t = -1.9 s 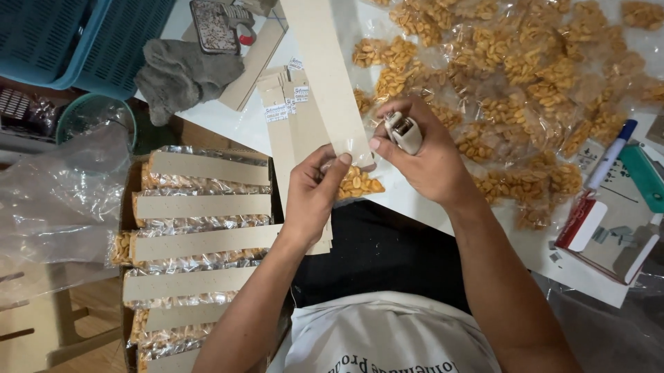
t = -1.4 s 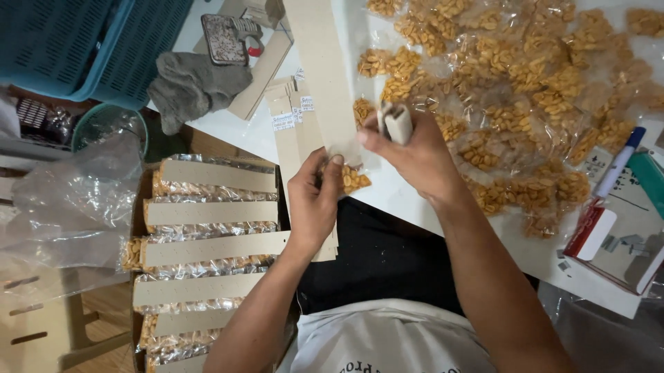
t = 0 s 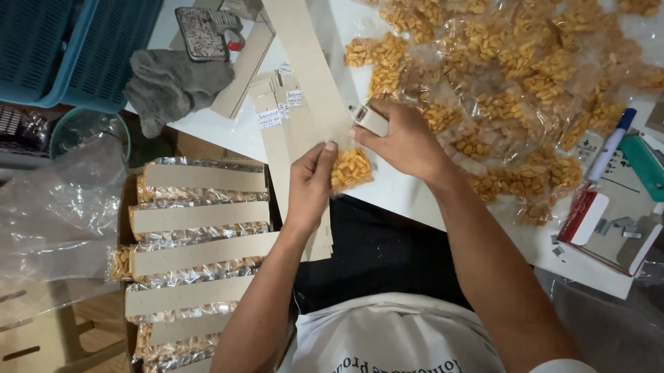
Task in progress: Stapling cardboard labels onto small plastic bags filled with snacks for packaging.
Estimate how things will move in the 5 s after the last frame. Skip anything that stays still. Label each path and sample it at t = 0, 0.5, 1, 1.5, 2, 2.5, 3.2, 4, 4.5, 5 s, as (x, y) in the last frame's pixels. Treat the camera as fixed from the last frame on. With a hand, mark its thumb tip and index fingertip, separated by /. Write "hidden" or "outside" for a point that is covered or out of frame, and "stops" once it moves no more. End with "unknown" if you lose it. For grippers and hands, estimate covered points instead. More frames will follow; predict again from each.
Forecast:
small beige stapler: (370, 120) (383, 102) (413, 102) (401, 74) (418, 84) (387, 116) (365, 95) (369, 109) (354, 97) (380, 44)
long labeled cardboard strip: (309, 67) (384, 65) (323, 71) (344, 57) (334, 75) (340, 82) (333, 98) (332, 97) (330, 91) (299, 107)
small clear bag of orange snacks: (351, 166) (368, 168) (363, 164) hidden hidden hidden hidden hidden hidden hidden
small clear bag of orange snacks: hidden hidden (416, 131) (372, 154) (370, 165) hidden hidden hidden hidden hidden
left hand: (338, 140)/(350, 167) (360, 159)/(366, 147) (341, 135)/(337, 130) (357, 136)/(364, 157) (351, 144)/(337, 134) (332, 133)/(350, 135) (343, 149)/(356, 158) (317, 132)/(351, 137) (338, 146)/(340, 169) (310, 136)/(306, 133)
right hand: (349, 130)/(362, 128) (388, 74)/(371, 107) (393, 134)/(391, 119) (388, 58)/(373, 87) (402, 93)/(432, 83) (370, 127)/(375, 111) (347, 93)/(346, 109) (351, 119)/(362, 116) (351, 60)/(356, 104) (400, 45)/(391, 34)

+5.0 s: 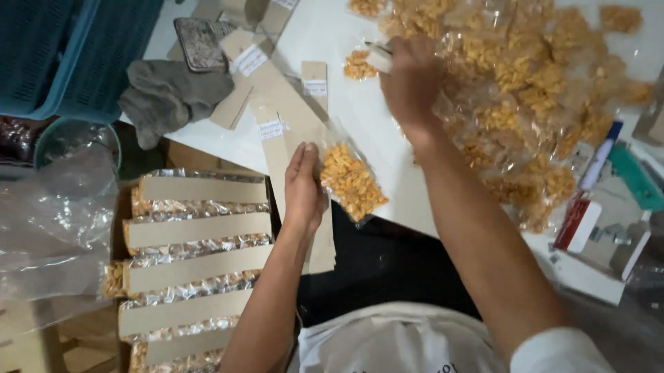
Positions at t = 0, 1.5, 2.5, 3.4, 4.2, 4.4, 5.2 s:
small beige stapler: (380, 58) (421, 91) (340, 90) (406, 80) (472, 200) (430, 252) (398, 215)
long labeled cardboard strip: (299, 119) (338, 114) (324, 127) (358, 124) (365, 140) (363, 136) (362, 135)
left hand: (311, 149)/(304, 144) (337, 137)/(331, 130) (327, 141)/(337, 141) (346, 135)/(357, 160) (350, 126)/(354, 126) (349, 125)/(348, 117) (344, 128)/(337, 121)
right hand: (399, 60)/(391, 49) (391, 112)/(399, 116) (340, 79)/(341, 68) (386, 72)/(377, 78) (445, 192)/(448, 199) (419, 240)/(415, 222) (382, 218)/(399, 201)

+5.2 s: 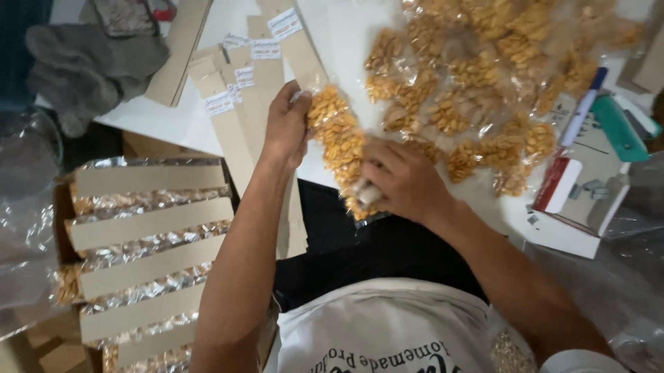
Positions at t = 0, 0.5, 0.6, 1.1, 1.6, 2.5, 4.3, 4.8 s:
small beige stapler: (369, 191) (487, 111) (523, 96) (394, 42) (451, 11) (409, 12) hidden (432, 84)
long labeled cardboard strip: (327, 104) (334, 94) (343, 88) (375, 100) (435, 97) (423, 86) outside outside
small clear bag of orange snacks: hidden hidden (414, 132) (364, 106) (396, 111) hidden hidden hidden
left hand: (305, 96)/(298, 89) (308, 85)/(309, 76) (322, 83)/(321, 69) (344, 81)/(359, 106) (375, 93)/(382, 94) (378, 50)/(395, 70) outside (253, 344)/(237, 326)
right hand: (352, 196)/(370, 176) (476, 115)/(492, 98) (463, 111)/(462, 112) (365, 56)/(390, 63) outside/(397, 27) (382, 29)/outside unknown

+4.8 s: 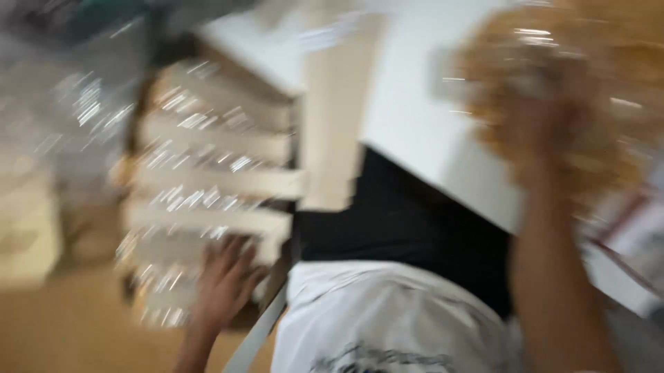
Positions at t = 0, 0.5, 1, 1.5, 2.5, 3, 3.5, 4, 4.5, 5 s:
small beige stapler: (531, 81) outside (520, 23) (478, 123) (522, 66) (550, 38) (525, 11) (516, 41) (510, 62) (551, 15)
long labeled cardboard strip: (192, 249) (200, 239) (211, 225) stops
long labeled cardboard strip: (337, 109) (337, 109) (337, 109) (358, 91) outside outside outside outside outside outside
small clear bag of orange snacks: hidden hidden hidden (483, 97) (444, 108) (452, 94) (443, 85) (435, 104) (441, 115) hidden
left hand: (262, 273)/(255, 250) (299, 199)/(294, 177) (360, 158)/(346, 120) (345, 142)/(329, 121) (448, 74)/(463, 62) (448, 61)/(460, 61) (431, 70)/(428, 63) (426, 82)/(421, 97) (441, 66)/(428, 69) (455, 72)/(439, 106)
right hand: (501, 81)/(531, 63) outside (499, 21)/(507, 50) (494, 117)/(487, 103) (473, 76)/(492, 47) (491, 40)/(524, 9) outside/(500, 9) (532, 118)/(568, 59) (479, 71)/(488, 56) outside/(515, 7)

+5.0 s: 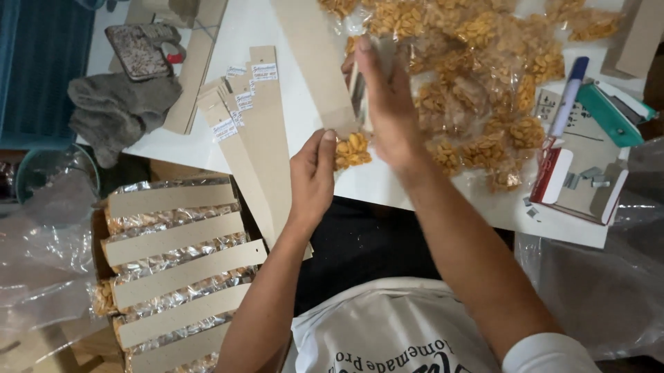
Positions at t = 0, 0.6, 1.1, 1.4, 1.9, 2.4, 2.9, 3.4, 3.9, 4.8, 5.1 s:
small beige stapler: (371, 73) (449, 125) (377, 122) (387, 76) (390, 119) (384, 126) (358, 110) (348, 86) (350, 104) stops
long labeled cardboard strip: (316, 57) (309, 76) (334, 76) (332, 70) (309, 86) (283, 92) (310, 85) (314, 82) (329, 82) (315, 96) (329, 89)
small clear bag of orange snacks: hidden hidden hidden hidden hidden hidden (364, 138) (342, 151) (354, 169) hidden hidden
left hand: (329, 134)/(332, 161) (333, 144)/(323, 144) (328, 134)/(349, 141) (339, 140)/(345, 167) (323, 153)/(339, 161) (309, 145)/(303, 138) (313, 139)/(319, 131) (327, 143)/(334, 149) (342, 157)/(349, 138) (319, 138)/(330, 154) (331, 146)/(344, 154)
right hand: (366, 49)/(348, 71) (461, 134)/(462, 116) (354, 140)/(365, 113) (359, 77)/(364, 100) (383, 134)/(373, 93) (402, 137)/(384, 109) (346, 129)/(347, 117) (325, 101)/(342, 88) (346, 63)/(348, 109) (337, 115)/(353, 106) (352, 60)/(354, 101)

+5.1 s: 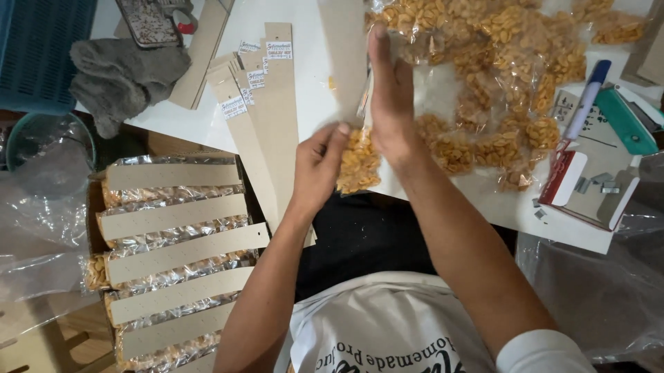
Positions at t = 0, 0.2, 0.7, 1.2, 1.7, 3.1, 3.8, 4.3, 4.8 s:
small beige stapler: (373, 83) (378, 86) (422, 61) (367, 49) (395, 45) (364, 60) (371, 53) (387, 52) (440, 177)
long labeled cardboard strip: (348, 67) (362, 70) (309, 73) (330, 76) (360, 80) (327, 88) (341, 79) (372, 86) (342, 94)
small clear bag of orange snacks: hidden (341, 81) (349, 106) (350, 127) (368, 132) hidden hidden hidden hidden
left hand: (345, 128)/(356, 138) (348, 135)/(361, 125) (307, 111)/(318, 120) (327, 108)/(331, 135) (345, 119)/(358, 122) (327, 112)/(338, 133) (330, 94)/(345, 112) (364, 116)/(373, 101) (317, 72)/(320, 95)
right hand: (378, 35)/(373, 81) (384, 43)/(365, 65) (385, 81)/(384, 74) (335, 54)/(350, 69) (372, 47)/(390, 36) (349, 68)/(366, 47) (349, 73)/(370, 78) outside (435, 178)/(426, 171)

